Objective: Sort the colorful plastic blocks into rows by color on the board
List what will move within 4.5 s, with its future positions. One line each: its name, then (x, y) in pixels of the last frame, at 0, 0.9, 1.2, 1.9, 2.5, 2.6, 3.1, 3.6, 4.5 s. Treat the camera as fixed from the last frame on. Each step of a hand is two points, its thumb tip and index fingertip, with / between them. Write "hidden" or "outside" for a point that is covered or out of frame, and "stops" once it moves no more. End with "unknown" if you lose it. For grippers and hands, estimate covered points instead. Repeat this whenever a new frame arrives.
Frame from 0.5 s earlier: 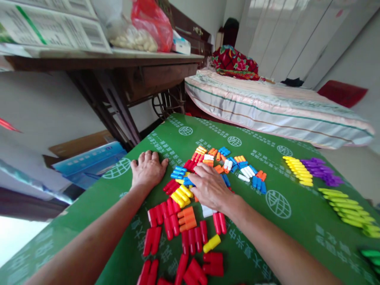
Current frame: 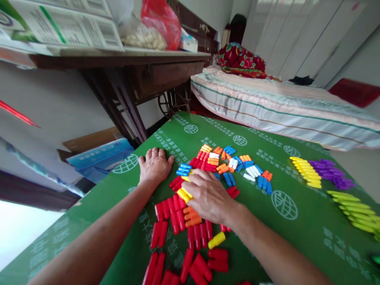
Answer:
yellow three-peg block: (185, 193) (257, 195) (261, 201) (286, 172) (301, 154) (301, 155) (302, 155) (302, 154) (305, 156)
right hand: (190, 198)/(188, 193) (256, 204)/(260, 202) (262, 212)/(264, 209) unknown

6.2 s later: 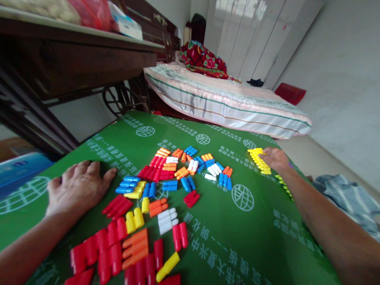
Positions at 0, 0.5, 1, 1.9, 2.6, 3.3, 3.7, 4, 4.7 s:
yellow three-peg block: (135, 190) (135, 190) (135, 190) (139, 195) (133, 192) (205, 216) stops
yellow single-peg block: (145, 205) (145, 205) (145, 205) (145, 205) (145, 205) (145, 205) (144, 208) (146, 205) (266, 158)
left hand: (115, 167)/(102, 169) (115, 168)/(102, 169) (114, 169)/(101, 170) (112, 174)/(101, 170) (112, 168)/(101, 170) (113, 174)/(102, 171) (112, 174)/(102, 171) (112, 174)/(102, 171) (113, 167)/(101, 170)

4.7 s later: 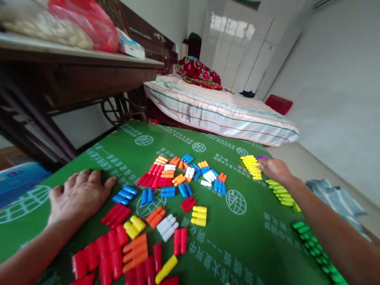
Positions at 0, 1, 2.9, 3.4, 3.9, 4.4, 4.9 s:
yellow three-peg block: (199, 215) (199, 215) (255, 173) stops
right hand: (258, 167)/(257, 166) (261, 165)/(259, 166) (253, 179)/(258, 177) (259, 171)/(263, 174) (258, 171)/(262, 174) (257, 172)/(261, 173) (264, 164)/(265, 166)

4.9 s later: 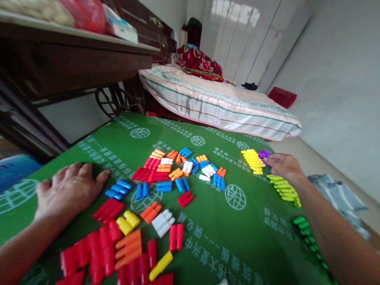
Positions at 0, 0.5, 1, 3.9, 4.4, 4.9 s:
yellow two-peg block: (128, 222) (128, 222) (128, 222) hidden hidden (255, 152)
right hand: (265, 159)/(266, 161) (217, 199)/(217, 200) (171, 222)/(172, 226) unknown

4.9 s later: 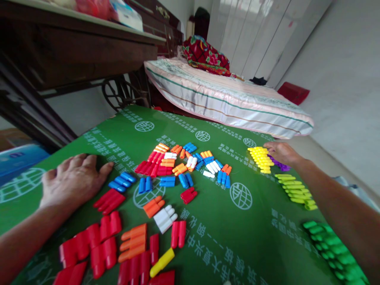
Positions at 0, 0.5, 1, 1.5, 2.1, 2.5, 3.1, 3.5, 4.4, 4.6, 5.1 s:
long yellow single-peg block: (162, 262) (162, 262) (159, 276) (236, 175) (267, 154) (268, 156) hidden hidden hidden hidden hidden
left hand: (112, 161)/(98, 163) (113, 164)/(101, 163) (112, 166)/(100, 163) (111, 162)/(99, 164) (111, 161)/(98, 162) (112, 161)/(97, 162) (110, 163)/(97, 164) (106, 167)/(96, 163) (114, 237)/(114, 217) (119, 246)/(116, 225) (125, 276)/(128, 238)
right hand: (270, 151)/(263, 148) (241, 175)/(236, 173) (180, 274)/(171, 279) (241, 178)/(236, 179) (270, 156)/(265, 153) (270, 157)/(267, 154) (257, 203)/(251, 203) outside/(249, 281) outside/(248, 282) outside/(249, 284) outside/(249, 284)

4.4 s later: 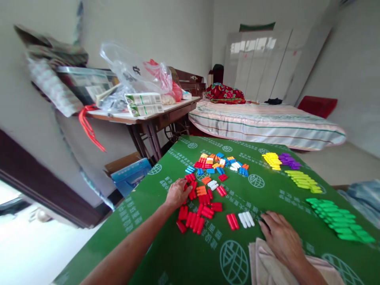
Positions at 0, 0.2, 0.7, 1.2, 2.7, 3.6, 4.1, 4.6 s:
left hand: (192, 188)/(189, 181) (194, 192)/(191, 185) (200, 199)/(197, 189) (197, 215)/(195, 198) (203, 236)/(207, 218) (203, 237)/(208, 221) (203, 237)/(209, 221) (201, 234)/(208, 221)

